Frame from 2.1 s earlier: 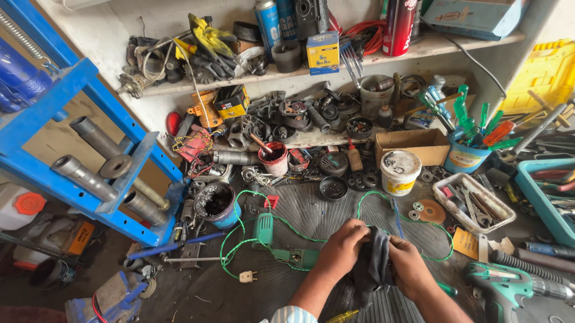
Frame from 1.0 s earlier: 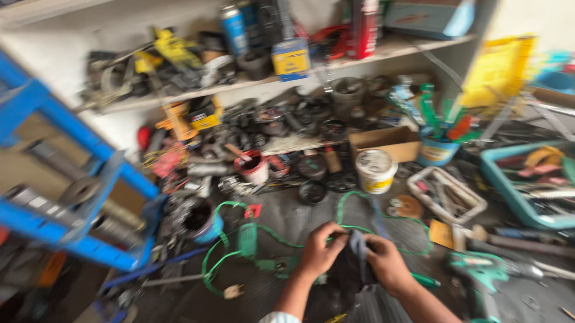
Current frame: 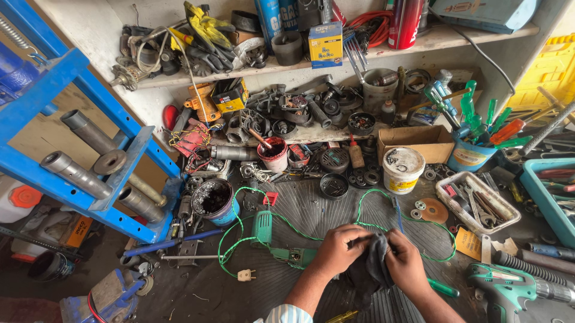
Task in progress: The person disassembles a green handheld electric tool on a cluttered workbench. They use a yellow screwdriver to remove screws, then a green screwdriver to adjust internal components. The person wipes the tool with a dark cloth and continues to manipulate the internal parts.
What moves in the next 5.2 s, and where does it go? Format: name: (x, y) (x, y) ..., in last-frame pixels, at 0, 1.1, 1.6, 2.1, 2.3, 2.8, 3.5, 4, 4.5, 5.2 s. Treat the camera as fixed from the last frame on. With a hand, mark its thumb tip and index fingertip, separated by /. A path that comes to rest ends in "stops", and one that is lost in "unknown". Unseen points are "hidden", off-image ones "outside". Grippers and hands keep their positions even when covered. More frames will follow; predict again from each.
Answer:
small dark metal part: (357, 242) (360, 248) (357, 244) (360, 248) (360, 247) (355, 240) (345, 237) (342, 238) (350, 243) (349, 244)
left hand: (370, 242)/(372, 233) (368, 247)/(367, 239) (363, 242)/(362, 236) (368, 248)/(366, 238) (366, 247)/(364, 237) (363, 241)/(362, 233) (356, 236)/(352, 233) (357, 232)/(355, 231) (364, 244)/(361, 236) (350, 249)/(362, 237)
right hand: (381, 243)/(382, 246) (381, 241)/(373, 244) (376, 248)/(369, 245) (383, 241)/(376, 242) (380, 242)/(374, 244) (378, 242)/(373, 235) (370, 253)/(364, 238) (377, 243)/(370, 239) (377, 246)/(372, 237) (363, 249)/(360, 249)

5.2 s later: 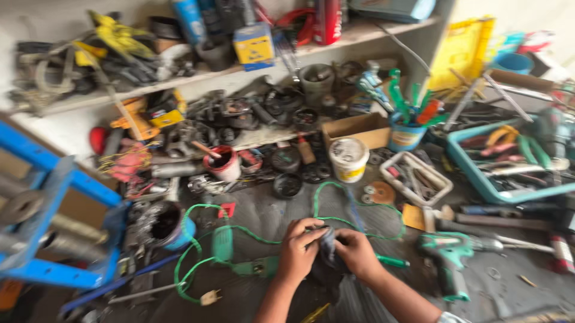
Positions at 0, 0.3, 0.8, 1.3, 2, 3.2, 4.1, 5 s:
dark cloth: (327, 262) (324, 266) (323, 264) (334, 262) (337, 259) (339, 261) stops
left hand: (315, 245)/(324, 231) (319, 242)/(324, 227) (322, 242)/(321, 228) (330, 239)/(332, 228) (327, 236)/(329, 227) (329, 233)/(323, 235) (330, 240)/(329, 229) (332, 240)/(331, 229)
right hand: (328, 242)/(325, 242) (325, 240)/(321, 239) (331, 240)/(332, 243) (340, 239)/(334, 237) (341, 240)/(334, 236) (344, 234)/(334, 234) (348, 235)/(352, 237) (345, 244)/(341, 239)

